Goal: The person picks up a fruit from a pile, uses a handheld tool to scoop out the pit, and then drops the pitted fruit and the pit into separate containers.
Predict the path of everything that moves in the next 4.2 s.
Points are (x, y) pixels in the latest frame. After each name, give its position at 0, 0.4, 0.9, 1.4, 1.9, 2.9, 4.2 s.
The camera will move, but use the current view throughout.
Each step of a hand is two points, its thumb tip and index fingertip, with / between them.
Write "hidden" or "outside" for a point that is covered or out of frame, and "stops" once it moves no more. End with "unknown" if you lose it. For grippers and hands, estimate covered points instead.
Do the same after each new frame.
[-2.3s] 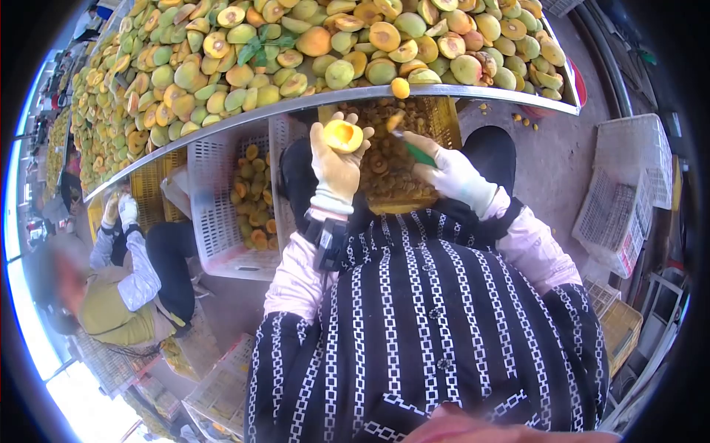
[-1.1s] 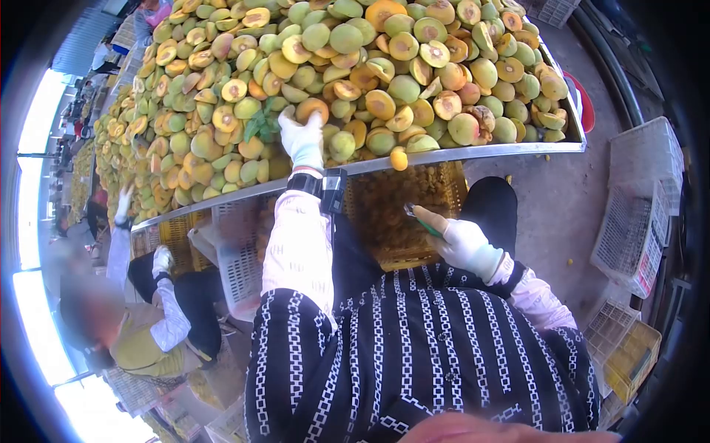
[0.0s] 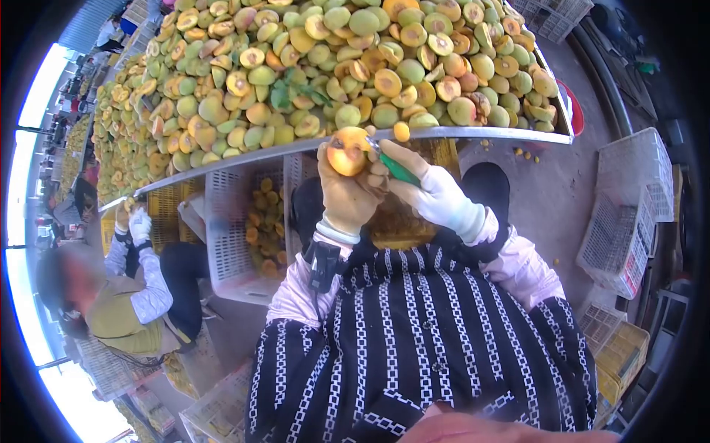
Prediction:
green-handled pitting tool: (394, 165) (393, 189) (384, 189) (382, 183) (405, 181) (383, 202) (391, 201)
large orange peach half: (348, 151) (360, 181) (370, 202) (370, 183) (371, 172) (367, 195) (371, 188)
left hand: (330, 150)/(362, 140) (329, 166)/(367, 149) (362, 181)/(379, 168) (338, 164)/(373, 157) (340, 155)/(375, 144) (340, 174)/(376, 177) (353, 170)/(377, 173)
right hand: (395, 188)/(385, 146) (401, 209)/(388, 171) (385, 207)/(374, 170) (389, 195)/(382, 171) (416, 196)/(406, 163) (406, 226)/(383, 189) (397, 218)/(396, 199)

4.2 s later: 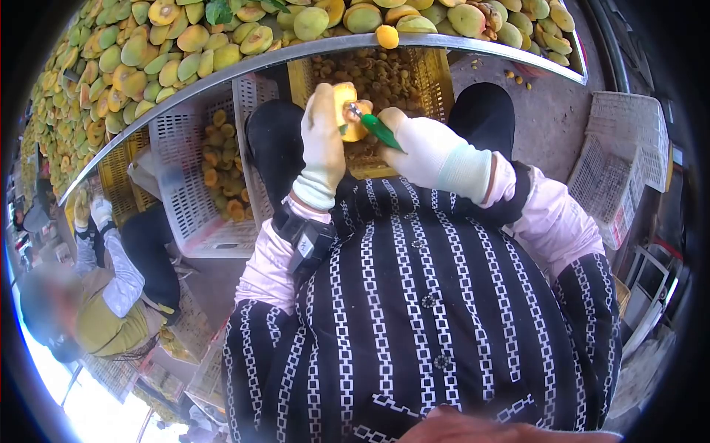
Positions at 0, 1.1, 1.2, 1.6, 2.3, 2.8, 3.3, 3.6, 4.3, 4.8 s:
green-handled pitting tool: (376, 127) (387, 139) (387, 138) (393, 134) (409, 117) (405, 127) (413, 129) (423, 116) (400, 141) (432, 91)
large orange peach half: (349, 112) (345, 118) (344, 118) (349, 110) (346, 128) (362, 129) (352, 130) (338, 121) (345, 149) (330, 140)
left hand: (321, 87)/(354, 90) (313, 89)/(367, 90) (307, 88)/(361, 86) (303, 89)/(352, 73) (307, 107)/(354, 94) (347, 119)/(356, 94) (336, 98)/(369, 102) (330, 102)/(349, 96) (351, 133)/(364, 136) (319, 126)/(350, 130)
right hand: (386, 150)/(382, 124) (386, 160)/(384, 169) (385, 158)/(387, 171) (399, 135)/(392, 161) (417, 130)/(410, 95) (414, 144)/(406, 107) (422, 146)/(405, 114) (427, 129)/(412, 94) (420, 137)/(380, 127) (455, 95)/(420, 78)

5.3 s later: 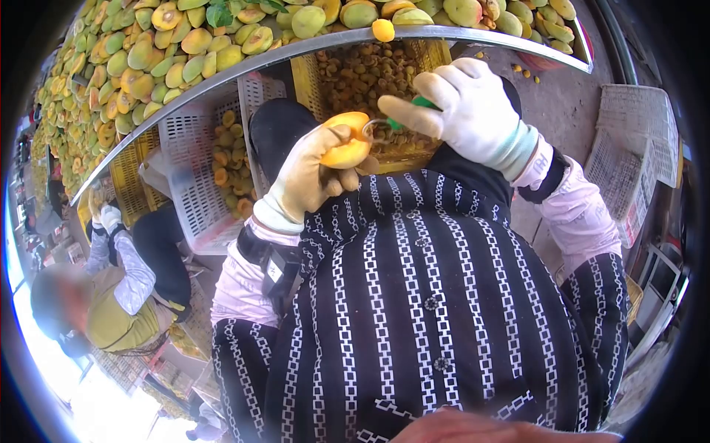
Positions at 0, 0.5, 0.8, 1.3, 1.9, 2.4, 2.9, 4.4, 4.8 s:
green-handled pitting tool: (399, 120) (407, 129) (444, 91) (408, 91) (456, 76) (449, 70) (373, 94) (335, 112) (343, 107)
large orange peach half: (346, 140) (357, 145) (340, 138) (310, 125) hidden hidden hidden hidden hidden
yellow-orange peach half: hidden hidden hidden hidden hidden (306, 1) (328, 78) (308, 80) (317, 78)
left hand: (338, 127)/(360, 134) (354, 127)/(370, 133) (333, 125)/(359, 129) (287, 133)/(301, 110) outside outside (274, 61)/(325, 26) (263, 68)/(292, 54) (266, 63)/(307, 43)
right hand: (432, 110)/(393, 99) (431, 121)/(397, 115) (462, 97)/(437, 74) (396, 118)/(393, 104) (451, 95)/(449, 74) (449, 92)/(439, 44) (396, 122)/(376, 59) (336, 147)/(344, 126) (353, 125)/(340, 143)

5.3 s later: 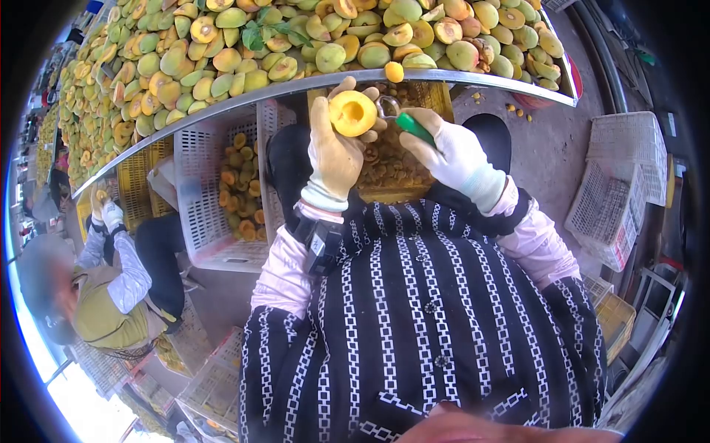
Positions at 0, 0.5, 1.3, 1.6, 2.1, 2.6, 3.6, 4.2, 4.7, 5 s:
green-handled pitting tool: (410, 126) (380, 156) (415, 142) (402, 143) (414, 113) (380, 140) (381, 175) (384, 160) (373, 170) (377, 172)
yellow-orange peach half: (352, 113) (354, 134) hidden hidden hidden hidden hidden hidden hidden hidden
green-skinned peach half: (331, 58) (331, 58) (331, 58) (327, 54) (279, 55) (349, 128) (355, 154) (361, 145) (351, 154) (357, 156)
left hand: (311, 97)/(352, 84) (320, 106)/(364, 103) (210, 159)/(201, 152) (325, 64)/(303, 43) (260, 55)/(275, 34) (336, 116)/(359, 91) (332, 111)/(367, 124) (338, 118)/(374, 125) (336, 132)/(362, 129) (342, 130)/(369, 133)
right hand: (404, 140)/(409, 117) (379, 175)/(389, 159) (415, 157)/(416, 137) (403, 156)/(405, 132) (417, 135)/(415, 96) (400, 160)/(380, 124) (383, 193)/(363, 149) (395, 179)/(398, 160) (378, 191)/(384, 173) (382, 193)/(390, 177)

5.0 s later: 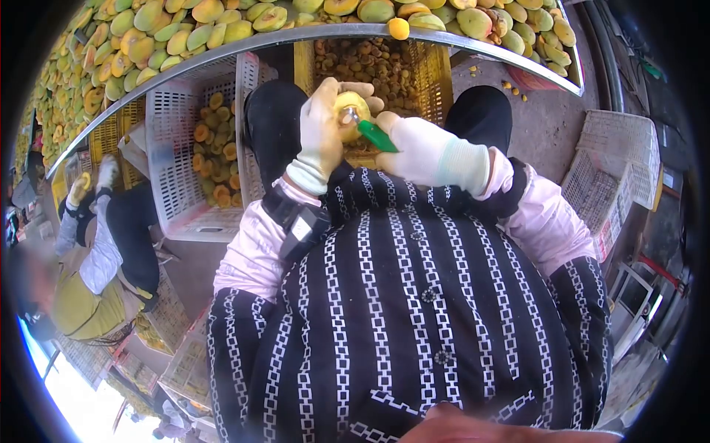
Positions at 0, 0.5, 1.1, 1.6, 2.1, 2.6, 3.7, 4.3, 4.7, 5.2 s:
green-handled pitting tool: (374, 134) (374, 131) (361, 125) (400, 104) (425, 110) (427, 101) (393, 111) (390, 128) (399, 109) (388, 107)
green-skinned peach half: (351, 115) (354, 112) (348, 97) (355, 102) (234, 126) hidden hidden hidden hidden hidden
yellow peach half: hidden hidden hidden hidden hidden outside (360, 92) (374, 122) (365, 89) (366, 87)
left hand: (336, 84)/(366, 90) (325, 81)/(362, 84) (313, 77)/(348, 71) (318, 83)/(348, 76) (215, 124)/(218, 106) outside (304, 55)/(366, 46) (341, 56)/(394, 93) (332, 59)/(364, 57) (337, 57)/(368, 56)
right hand: (379, 159)/(388, 141) (377, 160)/(382, 147) (364, 156)/(371, 148) (399, 117)/(411, 119) (420, 123)/(426, 107) (422, 115)/(426, 97) (413, 142)/(398, 95) (418, 160)/(393, 112) (399, 132)/(389, 90) (391, 137)/(385, 124)

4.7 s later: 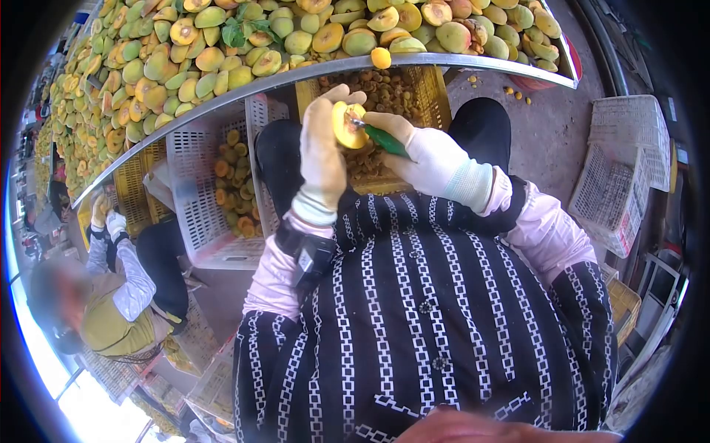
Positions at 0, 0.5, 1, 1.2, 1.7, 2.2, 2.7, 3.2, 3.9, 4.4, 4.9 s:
green-handled pitting tool: (383, 138) (370, 139) (378, 142) (393, 126) (404, 132) (432, 122) (413, 104) (359, 120) (352, 129) (357, 122) (355, 133)
yellow peach half: (349, 125) (351, 123) (350, 122) (333, 115) hidden hidden hidden hidden hidden hidden hidden
small pale yellow peach half: hidden hidden hidden hidden hidden (318, 2) (279, 32) (320, 103) (328, 114) (325, 107) (332, 117)
left hand: (314, 104)/(346, 94) (320, 100)/(350, 93) (319, 98)/(351, 93) (299, 100)/(335, 93) (207, 141)/(208, 127) (333, 5)/outside (260, 32)/(280, 17) (277, 91)/(325, 66) (287, 96)/(332, 83) (293, 87)/(328, 77) (301, 90)/(336, 91)
right hand: (385, 161)/(372, 122) (374, 167)/(372, 155) (380, 162)/(374, 172) (391, 155)/(397, 145) (404, 147)/(405, 126) (429, 138)/(432, 111) (415, 121)/(414, 81) (386, 140)/(350, 92) (373, 161)/(343, 106) (369, 144)/(360, 108) (354, 155)/(365, 156)

